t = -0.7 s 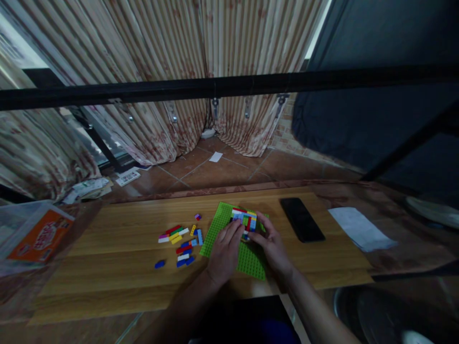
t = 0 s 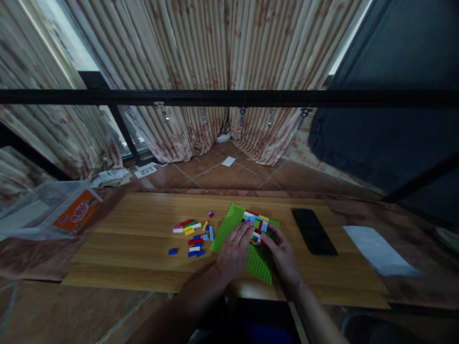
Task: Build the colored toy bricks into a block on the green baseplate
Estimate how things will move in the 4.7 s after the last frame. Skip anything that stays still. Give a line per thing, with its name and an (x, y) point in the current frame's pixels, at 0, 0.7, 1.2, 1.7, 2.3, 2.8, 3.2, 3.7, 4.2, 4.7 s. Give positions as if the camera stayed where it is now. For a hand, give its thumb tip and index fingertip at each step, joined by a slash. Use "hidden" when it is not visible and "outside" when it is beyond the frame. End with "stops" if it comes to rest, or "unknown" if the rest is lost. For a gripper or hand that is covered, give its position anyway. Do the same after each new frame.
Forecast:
long light blue brick: (211, 232) (211, 232) (211, 232) (211, 232) (211, 232) (211, 232) (211, 232) (209, 233) (218, 246) (253, 241)
left hand: (246, 245)/(255, 230) (245, 245)/(252, 229) (233, 232)/(235, 221) (232, 236)/(235, 221) (229, 240)/(237, 223) (172, 237)/(176, 224) (169, 244)/(176, 232) (172, 243)/(177, 234) (172, 241)/(176, 234) (230, 241)/(234, 230)
right hand: (262, 235)/(264, 224) (264, 242)/(268, 234) (220, 273)/(218, 267) (219, 278)/(214, 269) (219, 296)/(214, 297) (223, 283)/(216, 284) (215, 246)/(210, 240) (215, 237)/(211, 229) (222, 254)/(218, 247) (258, 246)/(252, 240)

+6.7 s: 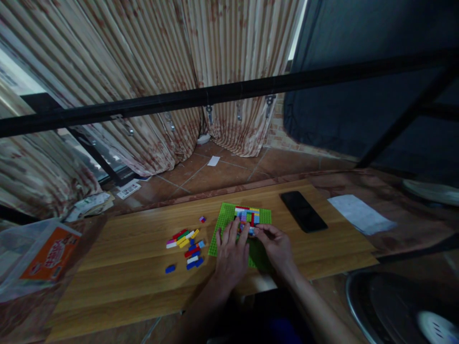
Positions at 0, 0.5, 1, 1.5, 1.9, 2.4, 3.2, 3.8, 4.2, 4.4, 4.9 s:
long light blue brick: (252, 230) (251, 231) (229, 227) (234, 220) stops
left hand: (244, 245)/(249, 225) (247, 236)/(250, 230) (225, 232)/(228, 229) (232, 227)/(234, 225) (234, 228)/(235, 225) (232, 231)/(235, 224) (234, 232)/(238, 227) (174, 257)/(177, 245) (156, 249)/(162, 240) stops
right hand: (254, 229)/(254, 228) (257, 234)/(255, 230) (261, 232)/(260, 227) (245, 215)/(240, 215) (236, 216)/(232, 218) (235, 215)/(232, 217) (236, 215)/(233, 219) (221, 253)/(213, 256) (208, 243)/(202, 245) (196, 243)/(190, 247) (185, 258)/(185, 261)

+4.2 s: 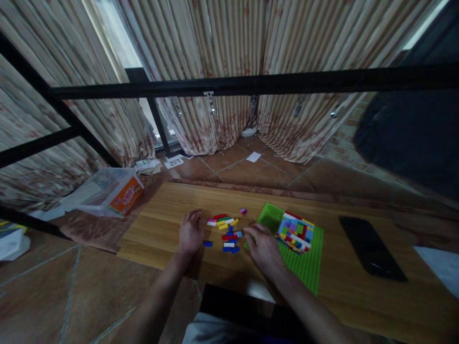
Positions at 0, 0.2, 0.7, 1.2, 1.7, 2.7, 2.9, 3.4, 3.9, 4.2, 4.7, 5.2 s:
red brick: (229, 238) (229, 238) (224, 235) (241, 237) (266, 240) (296, 249) (294, 236) (285, 226) (285, 226) (285, 227) hidden hidden
left hand: (199, 219)/(204, 213) (200, 220)/(205, 216) (200, 219)/(204, 215) (201, 218)/(203, 215) (266, 242)/(265, 241) (247, 232)/(250, 234) (255, 232)/(259, 230) (281, 236)/(281, 225) (282, 234)/(281, 225) (283, 234)/(284, 223) (283, 236)/(286, 228) (282, 238)/(286, 229)
right hand: (248, 233)/(241, 233) (236, 229)/(230, 230) (222, 238)/(221, 240) (246, 225)/(243, 227) (275, 234)/(265, 236) (305, 246)/(303, 243) (302, 233)/(299, 232) (287, 222)/(283, 220) (291, 220)/(284, 217) (291, 220)/(286, 212) (288, 218)/(286, 209) (286, 217)/(282, 211)

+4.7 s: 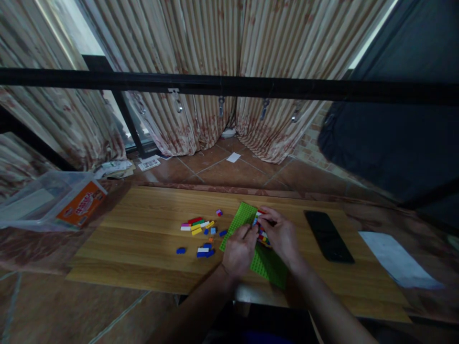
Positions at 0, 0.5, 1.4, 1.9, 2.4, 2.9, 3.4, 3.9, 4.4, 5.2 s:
green baseplate with brick block: (258, 243) (258, 243) (267, 249) (259, 250) (255, 249) (255, 249) (254, 247) stops
long light blue brick: (255, 221) (255, 221) (267, 227) (264, 230) (259, 229) stops
red brick: hidden hidden (269, 230) (264, 234) (259, 233) stops
long red brick: (195, 220) (195, 220) (195, 220) (195, 220) (195, 220) (193, 221) (196, 219) (219, 218) (256, 231) (253, 246)
left hand: (255, 236)/(258, 227) (254, 238)/(258, 229) (261, 237)/(269, 229) (212, 231)/(218, 223) (181, 231)/(188, 224) (186, 227)/(190, 223) (191, 221)/(197, 221) (216, 221)/(221, 220) (246, 234)/(253, 234) (256, 253)/(260, 241)
right hand: (260, 218)/(259, 209) (258, 217)/(255, 211) (290, 239)/(289, 234) (277, 252)/(280, 246) (280, 253)/(278, 248) (280, 253)/(276, 248) stops

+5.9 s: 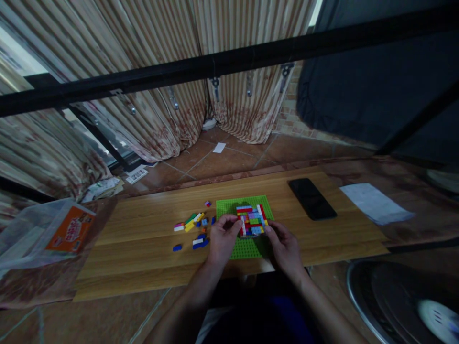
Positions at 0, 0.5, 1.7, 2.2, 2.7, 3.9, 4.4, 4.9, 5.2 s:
yellow brick: (201, 217) (201, 217) (201, 217) (201, 217) (201, 217) (201, 217) (200, 220) (191, 223) (237, 234)
left hand: (242, 221)/(239, 221) (242, 222)/(240, 222) (243, 222)/(243, 219) (240, 222)/(243, 219) (245, 232)/(243, 221) (145, 222)/(143, 216) (149, 221)/(150, 218) stops
right hand: (266, 227)/(263, 223) (266, 228)/(263, 225) (265, 228)/(262, 225) (266, 228)/(263, 224) (266, 228)/(263, 225) (239, 235)/(235, 228) (197, 221)/(196, 216) (193, 229)/(188, 227) (236, 240)/(236, 233)

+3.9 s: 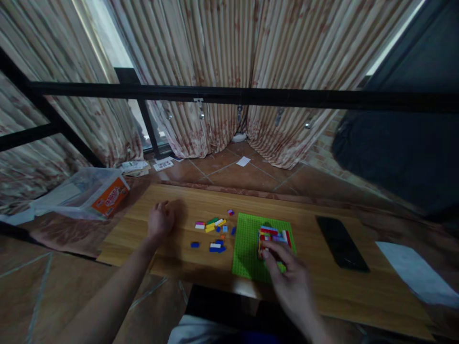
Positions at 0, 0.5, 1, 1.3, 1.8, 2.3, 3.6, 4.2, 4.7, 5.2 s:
yellow brick: (222, 223) (221, 224) (219, 225) (264, 251) (307, 246) (306, 235) (228, 250) (230, 246) stops
small dark blue brick: (234, 230) (234, 230) (234, 230) (234, 230) (234, 230) (234, 230) (234, 230) (230, 230) (286, 238) (283, 233)
right hand: (267, 252)/(261, 244) (219, 224)/(219, 219) (220, 230)/(216, 228) (263, 256)/(263, 249) (306, 249)/(305, 248) (308, 236)/(305, 235) (234, 242)/(226, 239) (230, 232)/(225, 229) (286, 243)/(284, 235) (285, 233)/(279, 230)

